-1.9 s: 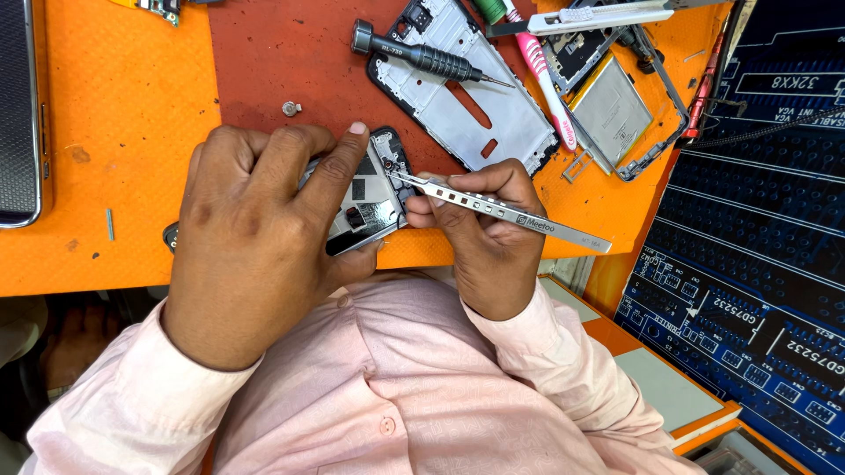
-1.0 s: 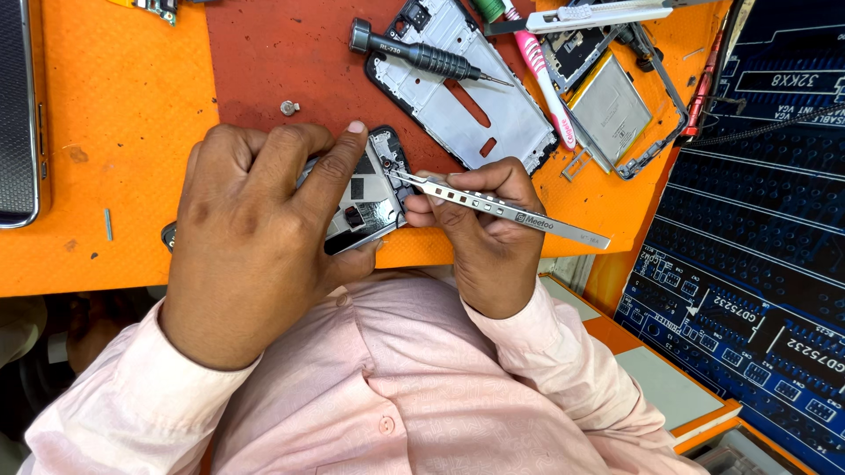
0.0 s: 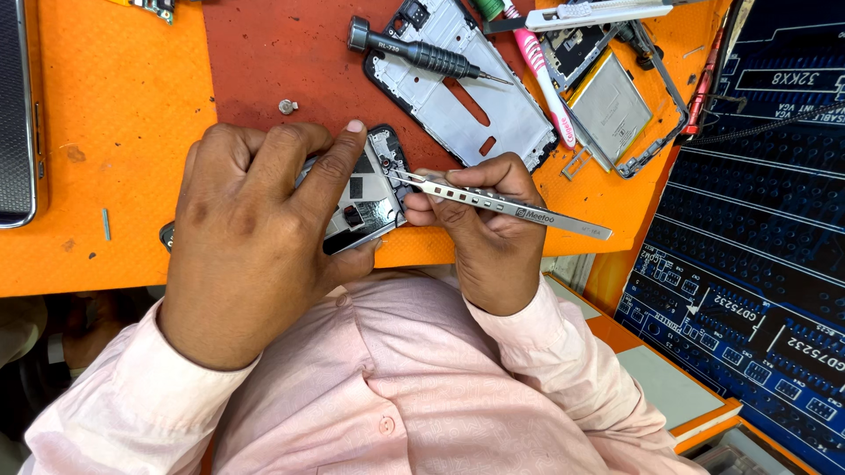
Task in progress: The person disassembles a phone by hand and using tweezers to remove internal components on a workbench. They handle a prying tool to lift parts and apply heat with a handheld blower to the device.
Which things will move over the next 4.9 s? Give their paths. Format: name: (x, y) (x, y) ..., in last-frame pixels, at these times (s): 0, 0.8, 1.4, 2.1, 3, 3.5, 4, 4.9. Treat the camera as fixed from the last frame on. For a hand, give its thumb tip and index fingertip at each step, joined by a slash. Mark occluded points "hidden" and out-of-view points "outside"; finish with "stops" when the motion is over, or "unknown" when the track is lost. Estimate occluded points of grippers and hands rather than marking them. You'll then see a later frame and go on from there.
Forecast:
opened smartphone with exposed circuit board: (306, 205) (311, 198) (309, 197) (319, 179) (304, 198) (327, 207) (322, 198) (322, 192)
perforated metal tweezers: (502, 205) (517, 208) (585, 95) (567, 67) (606, 85) stops
white utility knife: (591, 13) (591, 13) (591, 13) (591, 13) (489, 169) (474, 210) (451, 187) (455, 183)
left hand: (361, 238)/(363, 129) (361, 230)/(361, 120) (358, 228)/(344, 105) (370, 226)/(348, 100) (349, 215)/(316, 110) (369, 239)/(328, 124) (376, 231)/(334, 117) (377, 230)/(337, 115)
right hand: (445, 191)/(456, 183) (466, 195)/(475, 186) (631, 126)/(632, 70) (612, 121)/(619, 77) (488, 194)/(494, 137) (443, 203)/(429, 148) (420, 183)/(408, 135) (418, 181)/(409, 135)

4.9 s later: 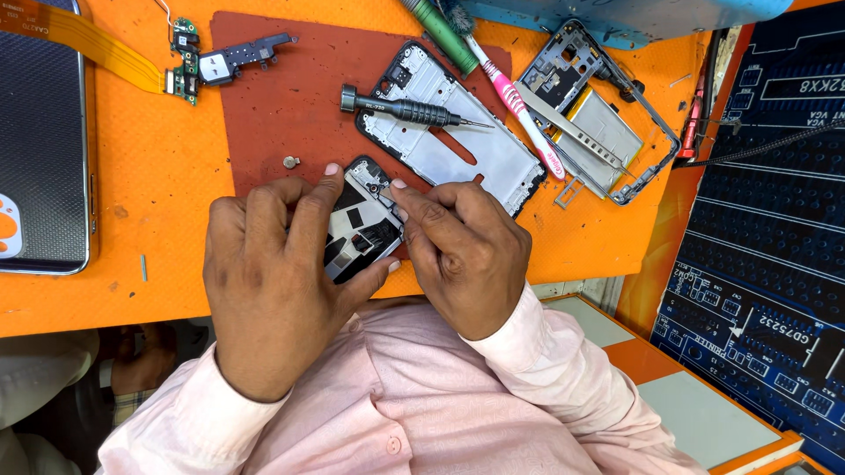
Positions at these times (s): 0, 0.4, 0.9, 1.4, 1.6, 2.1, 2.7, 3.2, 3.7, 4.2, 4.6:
white utility knife: (442, 222) (444, 220) (443, 220) (444, 220) (445, 220) (446, 219) (450, 220) (454, 223) (459, 220) stops

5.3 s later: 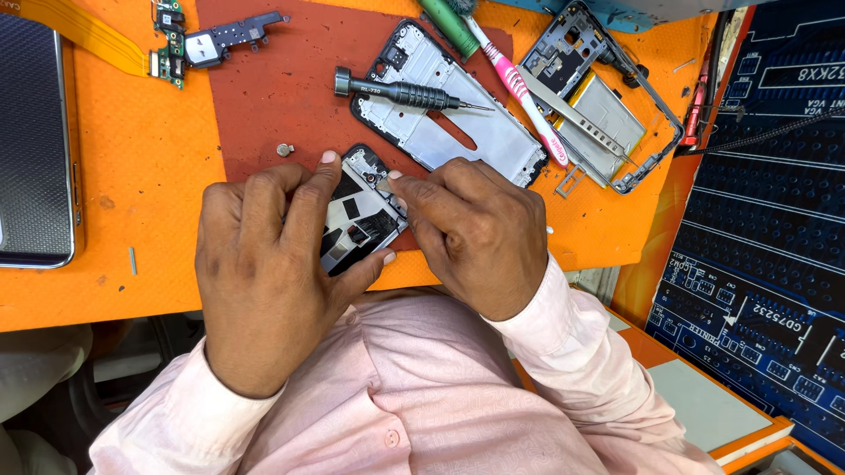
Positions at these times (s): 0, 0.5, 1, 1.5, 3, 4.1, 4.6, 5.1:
opened smartphone with exposed circuit board: (325, 231) (315, 237) (315, 236) (315, 237) hidden (312, 236) (299, 242) (282, 237)
white utility knife: (463, 207) (461, 213) (463, 214) (464, 215) (468, 214) (483, 191) (474, 215) (470, 215)
right hand: (410, 205)/(394, 180) (407, 212)/(389, 188) (406, 213)/(389, 190) (407, 217)/(389, 190) (411, 221)/(387, 197) (428, 206)/(404, 192) (432, 225)/(415, 200) (428, 228)/(409, 205)

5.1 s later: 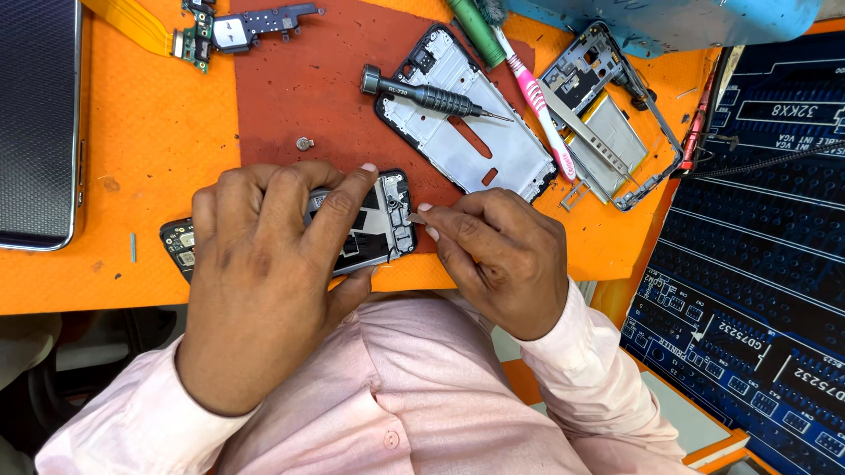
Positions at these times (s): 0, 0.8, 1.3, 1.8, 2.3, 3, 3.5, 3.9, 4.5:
opened smartphone with exposed circuit board: (297, 231) (297, 230) (290, 234) (280, 237) (512, 344) (570, 421) (302, 260) (283, 250) (269, 242)
white utility knife: (482, 222) (502, 199) (515, 191) (515, 191) (672, 393) (565, 320) (456, 246) (464, 225) (464, 224)
left hand: (360, 285)/(367, 170) (356, 282)/(364, 171) (356, 284)/(357, 180) (351, 284)/(351, 182) (524, 383)/(555, 331) (585, 450)/(615, 430) (366, 298)/(356, 210) (357, 293)/(344, 199) (353, 287)/(338, 183)
right hand: (439, 232)/(425, 208) (451, 209)/(447, 182) (414, 223)/(396, 192) (404, 219)/(393, 196) (636, 365)/(646, 347) (596, 400)/(593, 379) (437, 245)/(409, 222) (425, 230)/(406, 201) (420, 211)/(397, 195)

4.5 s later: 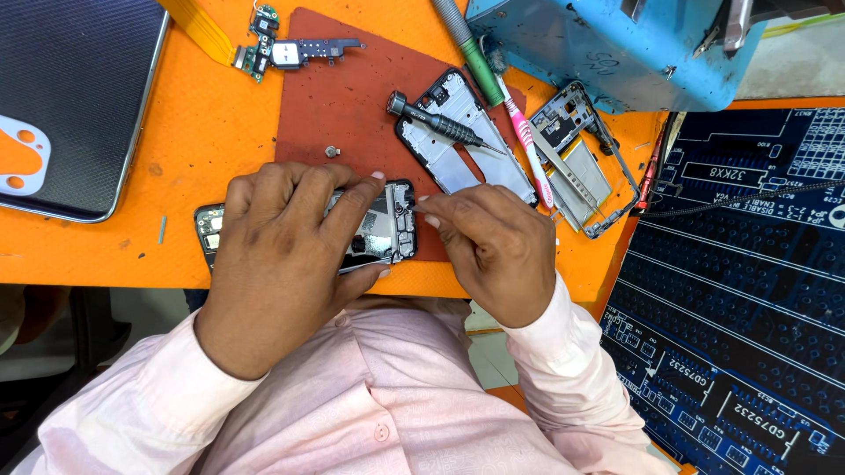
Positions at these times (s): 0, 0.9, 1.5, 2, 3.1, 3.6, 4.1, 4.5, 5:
opened smartphone with exposed circuit board: (309, 230) (309, 230) (307, 228) (308, 232) (308, 203) stops
left hand: (375, 280)/(379, 183) (376, 280)/(378, 184) (375, 277)/(375, 181) (377, 276)/(387, 194) (406, 253)/(406, 206) (395, 240)/(399, 225) stops
right hand: (441, 216)/(425, 200) (414, 223)/(419, 212) (414, 237)/(424, 230) (414, 237)/(424, 227) (419, 237)/(427, 221) (444, 231)/(438, 209) (428, 229)/(419, 206) stops

